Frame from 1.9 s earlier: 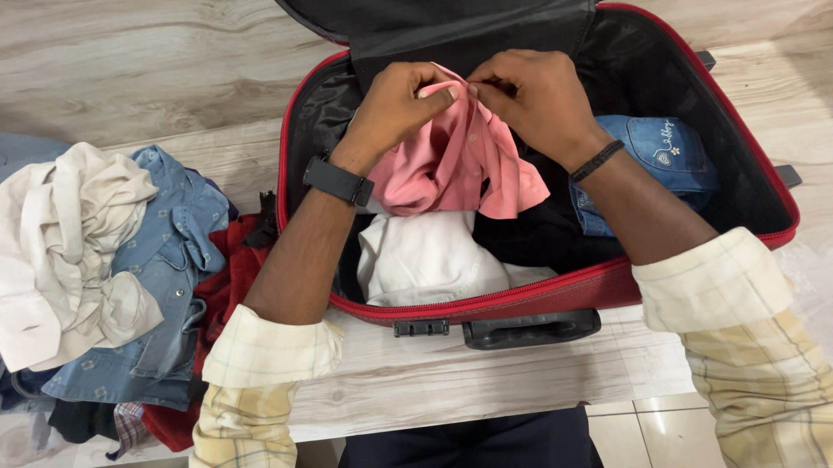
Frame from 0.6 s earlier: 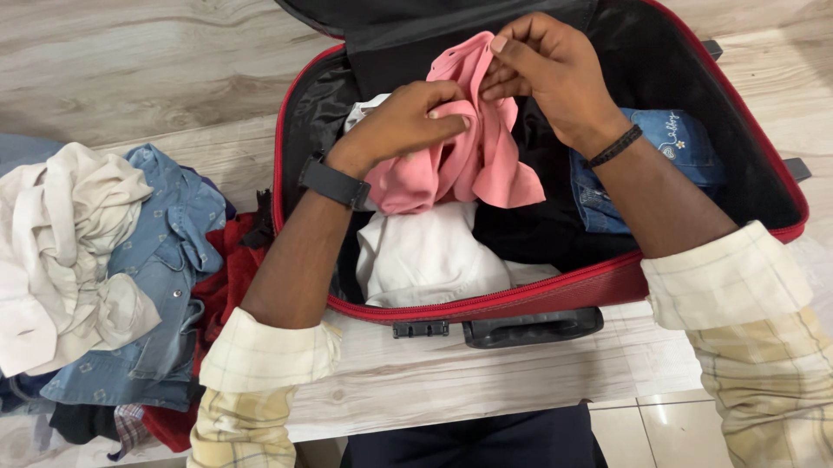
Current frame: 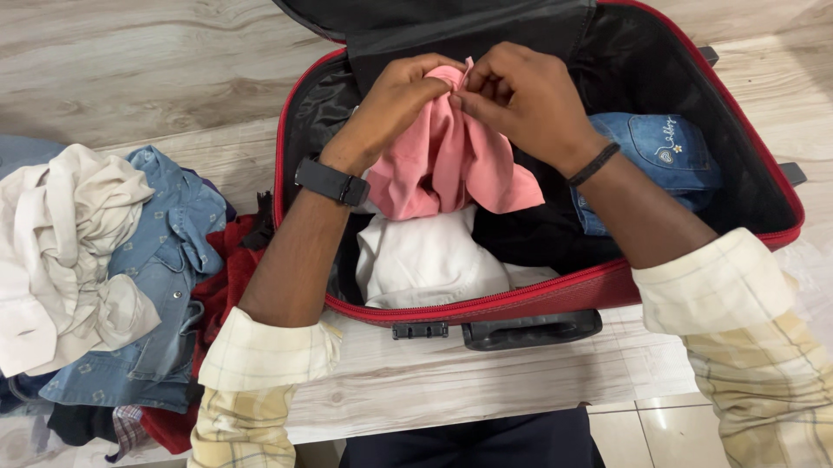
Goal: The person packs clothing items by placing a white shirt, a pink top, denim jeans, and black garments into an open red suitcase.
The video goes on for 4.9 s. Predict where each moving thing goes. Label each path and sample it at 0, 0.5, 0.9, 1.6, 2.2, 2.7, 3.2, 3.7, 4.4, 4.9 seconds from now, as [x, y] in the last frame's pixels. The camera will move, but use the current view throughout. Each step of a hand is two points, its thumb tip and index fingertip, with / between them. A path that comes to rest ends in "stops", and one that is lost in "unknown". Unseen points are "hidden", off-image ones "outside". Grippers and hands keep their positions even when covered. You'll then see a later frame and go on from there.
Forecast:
pink top: [453, 153] [452, 152] [450, 148] [476, 151] [468, 144] [474, 175] [463, 177] [468, 178] [450, 146] [473, 125]
left hand: [444, 81]/[470, 71] [448, 89]/[465, 72] [440, 87]/[469, 72] [479, 89]/[479, 85] [472, 111]/[461, 105] [457, 164]/[470, 185] [427, 152]/[428, 151] [409, 156]/[428, 133] [395, 15]/[392, 14] [402, 43]/[403, 25]
right hand: [466, 92]/[481, 83] [467, 89]/[480, 76] [471, 82]/[477, 75] [505, 60]/[496, 64] [526, 27]/[522, 30] [513, 136]/[523, 134] [524, 176]/[537, 146] [507, 171]/[483, 124] [500, 163]/[489, 124] [544, 24]/[560, 10]

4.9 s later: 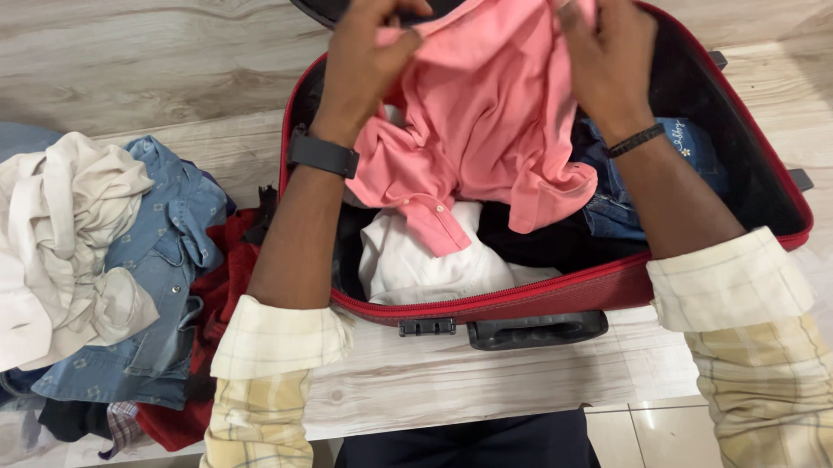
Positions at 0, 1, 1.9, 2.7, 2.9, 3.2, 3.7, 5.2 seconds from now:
pink top: [479, 124] [462, 158] [464, 157] [519, 130] [504, 67] [450, 69] [478, 82] [57, 185]
left hand: [410, 38]/[412, 19] [426, 36]/[417, 49] [459, 54]/[453, 79] [494, 143]/[500, 128] [460, 79]/[466, 86] [391, 23]/outside [463, 36]/outside [92, 194]/[28, 166]
right hand: [554, 23]/[570, 10] [487, 101]/[490, 78] [472, 97]/[492, 87] unknown

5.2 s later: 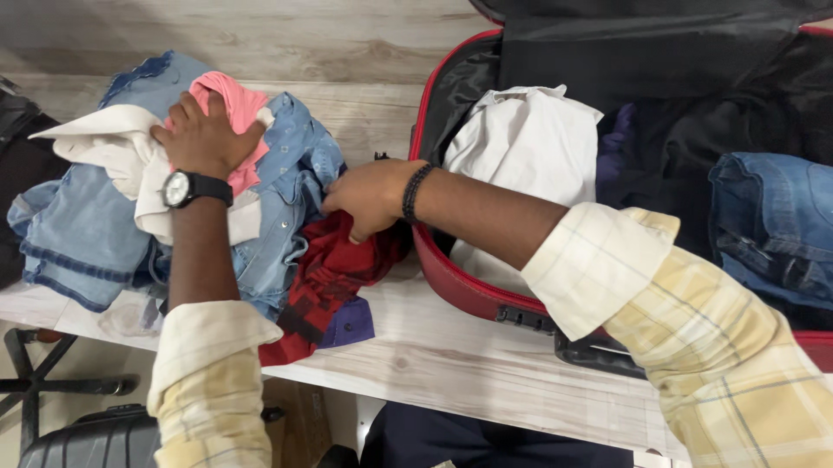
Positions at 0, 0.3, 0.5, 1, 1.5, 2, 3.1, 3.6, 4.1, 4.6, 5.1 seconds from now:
pink top: [234, 117] [381, 147] stops
embroidered denim overall dress: [776, 227] [776, 227] [776, 227] [776, 227] [776, 227] [776, 227] [740, 210] [737, 178] [668, 103] [637, 112] [593, 145]
black garment: [677, 189] [677, 189] [677, 189] [677, 189] [677, 189] [672, 259] [708, 279] [742, 289] [754, 274] stops
pile of mixed clothes: [215, 221] [215, 221] [224, 221] [222, 216] [224, 209] [227, 206] [260, 205] stops
left hand: [250, 131]/[212, 97] [262, 99]/[232, 77] [378, 210]/[367, 181] [340, 207]/[335, 175] [344, 213]/[334, 188] [356, 183]/[331, 153] [608, 174]/[616, 160] [579, 254]/[619, 245] [612, 82]/[615, 67] [568, 43]/[571, 38] [607, 63]/[618, 52]
right hand: [363, 244]/[332, 209] [402, 203]/[378, 169] [465, 203]/[455, 165] [560, 251]/[533, 208] [577, 250]/[543, 204] [665, 246]/[633, 202] [675, 205]/[666, 102] [782, 131]/[752, 90] [727, 114]/[758, 27] [686, 177]/[715, 57] [634, 168]/[637, 109]

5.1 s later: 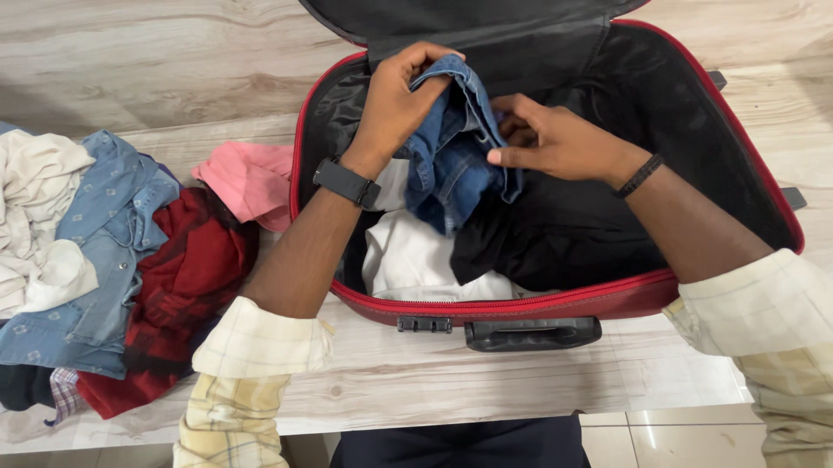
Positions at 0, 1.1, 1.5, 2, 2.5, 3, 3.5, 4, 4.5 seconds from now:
embroidered denim overall dress: [456, 146] [471, 122] [484, 163] [488, 164] [469, 66] [486, 121] [529, 239] [511, 235] [506, 226]
left hand: [451, 72]/[458, 62] [404, 65]/[400, 48] [436, 115]/[454, 102] [427, 76]/[433, 67] [397, 40]/[426, 31] [365, 32]/[397, 36] [480, 133]/[475, 220] [437, 167]/[446, 142] [451, 130]/[464, 116]
right hand: [495, 160]/[489, 108] [542, 97]/[551, 52] [525, 156]/[520, 133] [519, 190]/[510, 137] [533, 85]/[526, 46] [550, 89]/[531, 85] [515, 157]/[520, 181] [515, 156]/[500, 135] [540, 153]/[518, 136]

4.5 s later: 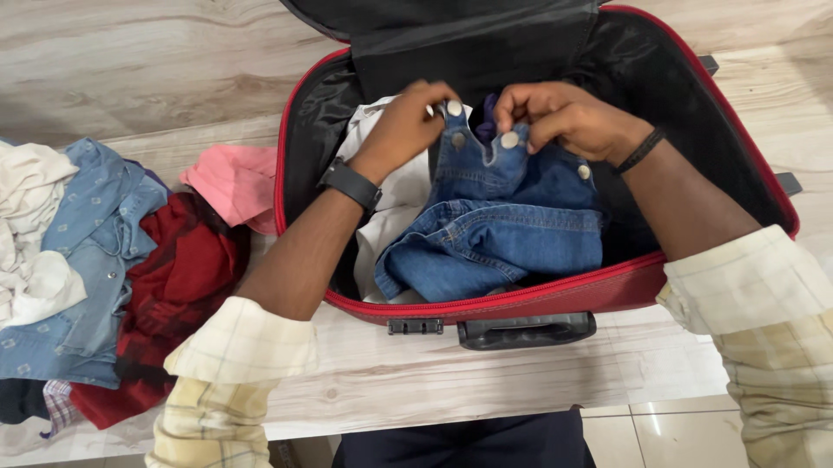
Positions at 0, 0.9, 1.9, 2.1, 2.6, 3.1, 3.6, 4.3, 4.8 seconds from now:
embroidered denim overall dress: [497, 218] [477, 194] [481, 209] [480, 212] stops
left hand: [441, 122]/[454, 106] [401, 31]/[413, 9] [466, 85]/[469, 107] [485, 108]/[459, 126] [473, 104]/[468, 117] [468, 100]/[467, 109] [470, 102]/[467, 99] [477, 115]/[465, 106] [461, 84]/[456, 85]
right hand: [531, 143]/[508, 126] [506, 81]/[504, 55] [512, 75]/[507, 74] [511, 83]/[505, 86] [481, 108]/[494, 90] [490, 102]/[487, 77] [491, 96]/[491, 81] [488, 109]/[484, 93] [486, 107]/[485, 78]

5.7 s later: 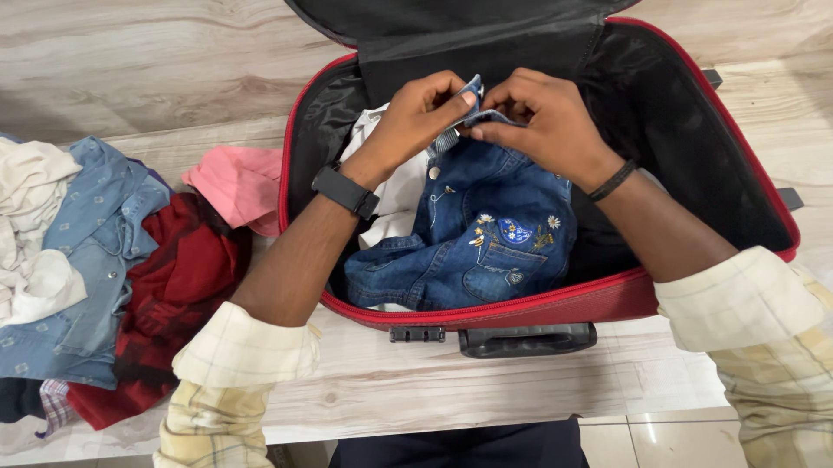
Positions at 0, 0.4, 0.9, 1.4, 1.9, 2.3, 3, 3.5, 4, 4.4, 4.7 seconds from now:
embroidered denim overall dress: [479, 227] [480, 226] [476, 219] [424, 190] [441, 211] [452, 225] [454, 228] [454, 231] [449, 227] stops
left hand: [470, 97]/[470, 110] [432, 101]/[432, 42] [446, 116]/[454, 103] [360, 40]/[357, 34] [442, 63]/[435, 64] [503, 110]/[477, 115] [492, 108]/[483, 121] [494, 98]/[483, 99] [494, 97]/[480, 95] [469, 142]/[452, 150] [460, 220]/[448, 224]
right hand: [480, 134]/[485, 109] [487, 115]/[493, 97] [497, 100]/[488, 68] [497, 171]/[487, 143] [495, 132]/[493, 101] [500, 127]/[502, 106] [506, 110]/[504, 100] [508, 99]/[506, 102] [505, 101]/[499, 102] [507, 105]/[496, 104] [491, 154]/[487, 162]

